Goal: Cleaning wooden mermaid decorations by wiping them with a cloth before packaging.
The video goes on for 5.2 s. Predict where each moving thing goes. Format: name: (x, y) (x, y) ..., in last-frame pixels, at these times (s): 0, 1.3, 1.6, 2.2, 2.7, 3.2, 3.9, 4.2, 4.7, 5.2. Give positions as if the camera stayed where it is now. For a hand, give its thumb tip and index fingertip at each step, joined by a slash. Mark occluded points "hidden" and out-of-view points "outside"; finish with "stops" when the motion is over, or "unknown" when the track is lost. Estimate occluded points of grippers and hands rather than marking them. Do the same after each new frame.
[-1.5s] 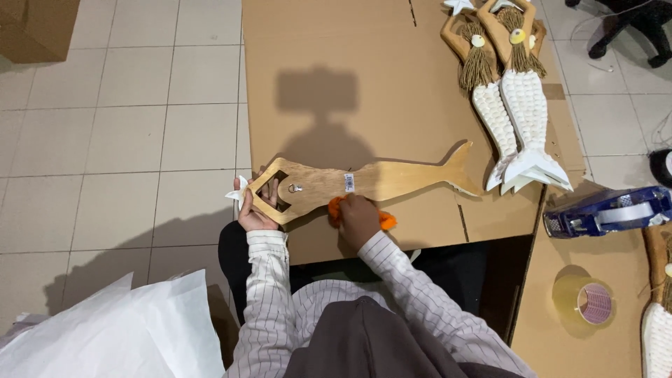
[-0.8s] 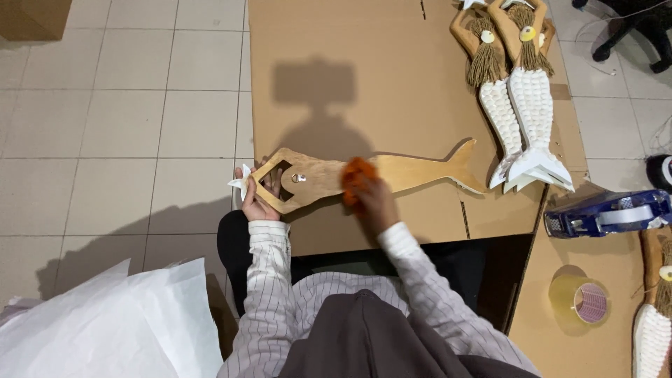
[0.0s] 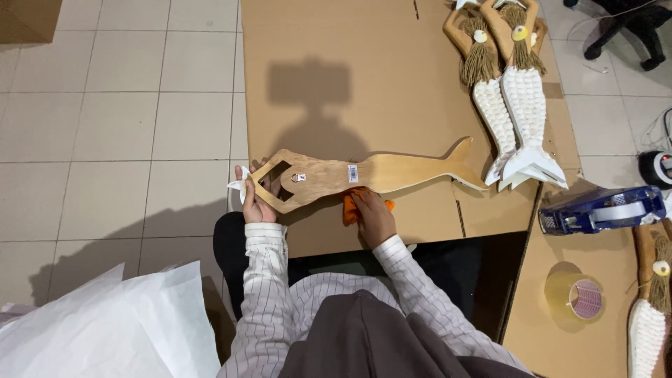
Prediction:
orange cloth: (359, 206) (454, 156) (468, 172) (491, 204) (447, 160) (470, 140) (485, 138) (474, 143) (413, 168) (416, 174)
left hand: (247, 180)/(237, 168) (252, 181)/(246, 171) (253, 181)/(246, 172) (250, 178)/(246, 169) (255, 184)/(249, 171) (256, 183)/(247, 169) (257, 190)/(235, 173) stops
right hand: (359, 213)/(353, 194) (449, 169)/(452, 149) (465, 188)/(469, 168) (490, 214)/(495, 201) (448, 168)/(449, 151) (475, 141)/(479, 139) (493, 142)/(502, 132) (482, 143)/(499, 131) (423, 170)/(422, 170) (418, 180)/(428, 173)

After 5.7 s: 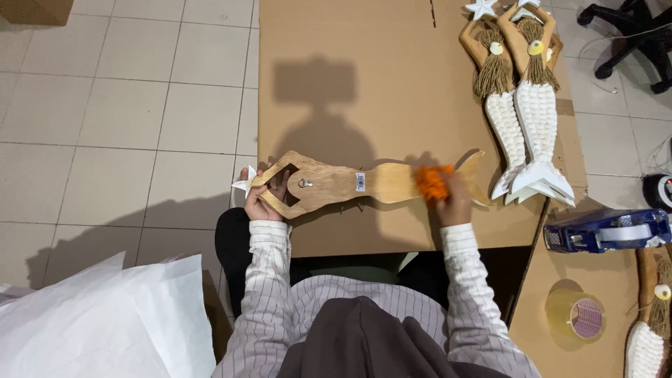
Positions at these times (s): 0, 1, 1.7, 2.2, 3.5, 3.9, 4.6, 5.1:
orange cloth: (433, 182) (339, 182) (359, 178) (305, 165) (378, 183) (276, 200) (298, 204) (297, 151)
left hand: (265, 188)/(243, 171) (263, 187)/(241, 172) (263, 183)/(247, 170) (264, 182)/(246, 176) (256, 179)/(249, 176) (221, 194)/(246, 170) (235, 187)/(252, 169) (231, 184)/(249, 163)
right hand: (433, 186)/(435, 173) (333, 202)/(337, 191) (350, 189)/(344, 188) (304, 177)/(304, 168) (365, 201)/(369, 194) (273, 213)/(277, 211) (305, 218)/(303, 216) (296, 157)/(294, 151)

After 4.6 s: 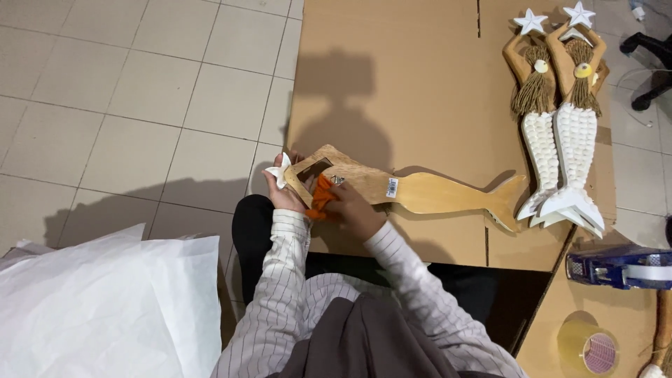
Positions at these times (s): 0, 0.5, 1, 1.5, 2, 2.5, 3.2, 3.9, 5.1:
wooden mermaid decoration with white tail: (398, 189) (395, 186) (396, 188) (398, 188) (394, 196) (395, 200) (393, 202) (390, 197) (389, 187)
orange cloth: (321, 197) (327, 145) (296, 155) (326, 144) (398, 182) (462, 188) (491, 214) (517, 250) (435, 171)
left hand: (261, 172)/(279, 157) (258, 169)/(277, 151) (260, 168)/(277, 150) (262, 169)/(279, 155) (271, 166)/(280, 165) (273, 167)/(280, 162) (281, 165)/(281, 155) (269, 168)/(265, 150) (275, 163)/(255, 170)
right hand: (326, 212)/(325, 210) (324, 151)/(324, 144) (291, 169)/(292, 162) (325, 148)/(326, 139) (392, 184)/(395, 178) (456, 184)/(462, 185) (479, 227)/(480, 215) (499, 252)/(514, 243) (431, 179)/(433, 176)

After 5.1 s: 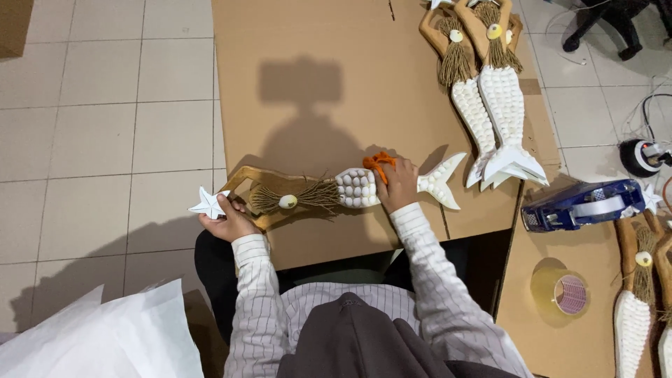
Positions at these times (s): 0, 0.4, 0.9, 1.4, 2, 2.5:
wooden mermaid decoration with white tail: (338, 190) (342, 191) (341, 192) (347, 210) (491, 66) (469, 68)
orange cloth: (379, 164) (445, 164) (461, 183) (481, 223) (512, 173) (483, 172)
left hand: (219, 194)/(202, 205) (221, 193)/(204, 205) (221, 192)/(194, 205) (207, 206)/(186, 209) (235, 195)/(215, 182) (246, 190)/(246, 178)
right hand: (376, 172)/(378, 169) (441, 168)/(450, 172) (442, 193)/(452, 191) (446, 227)/(456, 227) (508, 154)/(503, 163) (467, 162)/(473, 180)

